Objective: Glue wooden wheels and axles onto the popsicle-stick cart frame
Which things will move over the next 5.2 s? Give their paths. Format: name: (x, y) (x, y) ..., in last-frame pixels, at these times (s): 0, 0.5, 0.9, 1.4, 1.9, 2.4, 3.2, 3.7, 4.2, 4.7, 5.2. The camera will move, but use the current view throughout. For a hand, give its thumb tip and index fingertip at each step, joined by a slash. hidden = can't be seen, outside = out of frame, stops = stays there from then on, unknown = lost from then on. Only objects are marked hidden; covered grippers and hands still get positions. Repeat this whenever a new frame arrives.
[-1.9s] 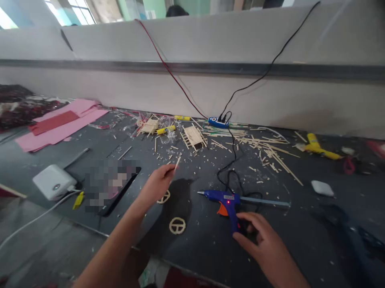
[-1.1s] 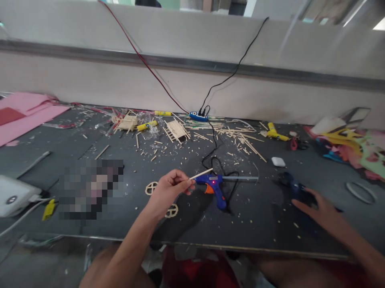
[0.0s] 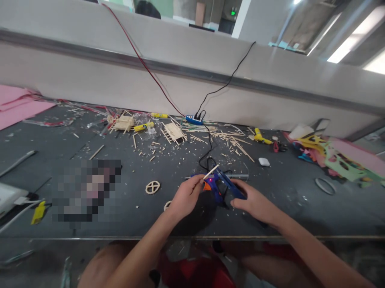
thin wooden stick: (208, 174) (215, 177) (212, 173) (208, 169) (222, 183) (216, 182) (209, 173) (213, 178) (214, 180) (215, 178) (214, 177)
dark blue cutting pliers: (230, 186) (226, 180) (225, 175) (232, 164) (250, 190) (242, 172) (237, 172) (227, 185) (227, 186) (226, 184) (225, 183)
left hand: (204, 180)/(211, 180) (209, 187)/(217, 181) (209, 179)/(216, 182) (210, 173)/(213, 176) (224, 181)/(220, 180) (215, 187)/(220, 185) (209, 176)/(213, 174) (213, 180)/(218, 176) (216, 182)/(220, 182) (214, 181)/(219, 177) (214, 179)/(218, 177)
right hand: (234, 201)/(225, 182) (226, 192)/(222, 184) (225, 185)/(223, 184) (231, 172)/(234, 180) (240, 192)/(237, 194) (232, 176)/(230, 174) (235, 184)/(232, 178) (230, 197)/(227, 183) (229, 198)/(226, 185) (227, 194)/(225, 187) (227, 194)/(224, 186)

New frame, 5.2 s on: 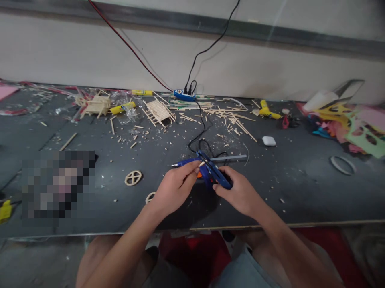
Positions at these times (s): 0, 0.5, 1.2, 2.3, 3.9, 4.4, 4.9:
thin wooden stick: (199, 167) (199, 167) (197, 163) (207, 172) (162, 152) (162, 149) (154, 154)
dark blue cutting pliers: (215, 172) (216, 173) (215, 166) (229, 171) (275, 159) (277, 166) (278, 166)
left hand: (198, 170)/(204, 167) (198, 171)/(204, 167) (198, 165)/(206, 162) (204, 164)/(203, 162) (159, 157)/(166, 150) (155, 158)/(164, 146) (222, 216)/(222, 224)
right hand: (216, 186)/(214, 175) (216, 187)/(214, 176) (214, 178)/(215, 179) (216, 181)/(216, 179) (263, 160)/(265, 155) (275, 161)/(281, 153) (221, 186)/(218, 176)

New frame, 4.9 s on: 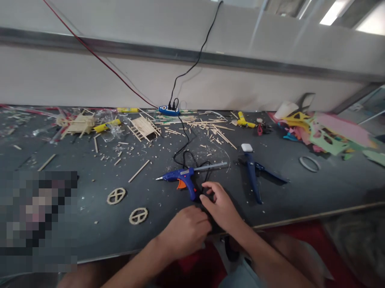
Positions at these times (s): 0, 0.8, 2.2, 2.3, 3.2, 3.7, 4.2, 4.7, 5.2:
thin wooden stick: (139, 170) (140, 171) (184, 216) (183, 216) (186, 221) (192, 220) (187, 222) (178, 210) (178, 210)
blue hot glue gun: (185, 176) (192, 170) (198, 168) stops
wooden spoked wheel: (116, 196) hidden (117, 196) (118, 196) (115, 200) (115, 200) (115, 200) (121, 196) (164, 199)
left hand: (205, 225)/(206, 234) (139, 176)/(137, 170) (119, 201)/(118, 188) (121, 200)/(121, 188) (149, 166)/(153, 161) (176, 222)/(180, 221) (151, 178)/(155, 177) (124, 197)/(131, 183) (167, 206)/(167, 183)
right hand: (204, 196)/(202, 186) (195, 178)/(197, 176) (184, 209)/(179, 196) (182, 210)/(179, 196) (185, 213)/(179, 200) (189, 212)/(181, 203) (183, 215)/(177, 204) (234, 191)/(201, 208) (195, 198)/(192, 195)

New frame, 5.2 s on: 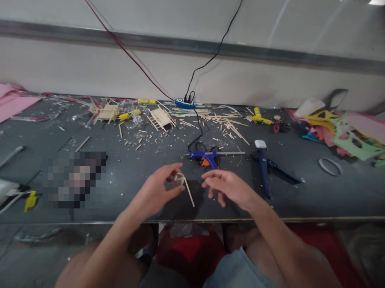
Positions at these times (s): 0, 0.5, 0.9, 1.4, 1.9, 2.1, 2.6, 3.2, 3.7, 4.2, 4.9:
blue hot glue gun: (209, 158) (209, 158) (209, 158) (209, 158) (209, 158) (209, 158) (209, 158) (209, 158) (210, 158) (222, 148) (211, 153)
wooden spoked wheel: (179, 179) (197, 180) (194, 184) (198, 208) (212, 194) (211, 194) (181, 198) (177, 195) stops
wooden spoked wheel: (156, 193) (156, 191) (154, 181) (153, 169) (153, 169) (153, 169) (157, 172) (152, 176) (159, 172) (160, 170) (152, 167)
left hand: (181, 186)/(181, 167) (166, 193)/(171, 182) (156, 182)/(162, 176) (175, 174)/(183, 168) (174, 171)/(175, 173) (150, 154)/(149, 151) (160, 176)/(161, 165) (147, 180)/(161, 170) (158, 176)/(164, 165) (156, 173)/(167, 163) (152, 148)/(152, 141)
right hand: (207, 181)/(204, 180) (200, 181)/(201, 184) (198, 185)/(199, 189) (204, 204)/(199, 207) (216, 191)/(215, 194) (214, 193)/(213, 195) (187, 199)/(184, 198) (228, 164)/(228, 160) (212, 168)/(213, 167) (223, 157)/(224, 157) (212, 163)/(215, 160)

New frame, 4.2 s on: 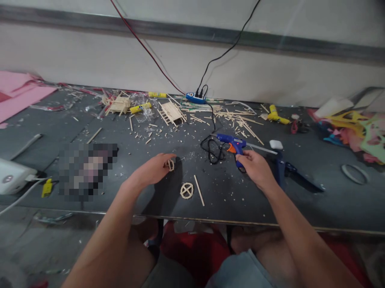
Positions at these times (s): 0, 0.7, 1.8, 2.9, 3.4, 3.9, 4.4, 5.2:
blue hot glue gun: (236, 146) (223, 151) (227, 148) (224, 150) stops
wooden spoked wheel: (170, 165) (162, 160) (162, 160) (161, 161) (199, 165) (211, 171) (211, 174) (214, 176)
left hand: (166, 167)/(177, 157) (162, 141)/(162, 135) (214, 152)/(209, 147) (162, 161)/(166, 155) (203, 167)/(202, 163) (215, 173)/(214, 164) (217, 175)/(217, 168) (217, 175)/(216, 169)
right hand: (237, 156)/(237, 155) (224, 161)/(226, 158) (232, 161)/(228, 155) (226, 169)/(223, 169) (217, 170)/(215, 167) (220, 174)/(218, 171) (219, 175)/(218, 173) (218, 175)/(215, 174)

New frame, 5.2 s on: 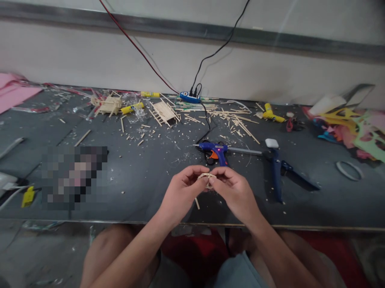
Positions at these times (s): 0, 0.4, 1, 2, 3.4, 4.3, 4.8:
left hand: (210, 178)/(209, 172) (208, 178)/(210, 176) (208, 181)/(209, 178) (209, 181)/(207, 174) (212, 192)/(212, 179) (207, 191)/(213, 178) (211, 184)/(212, 179)

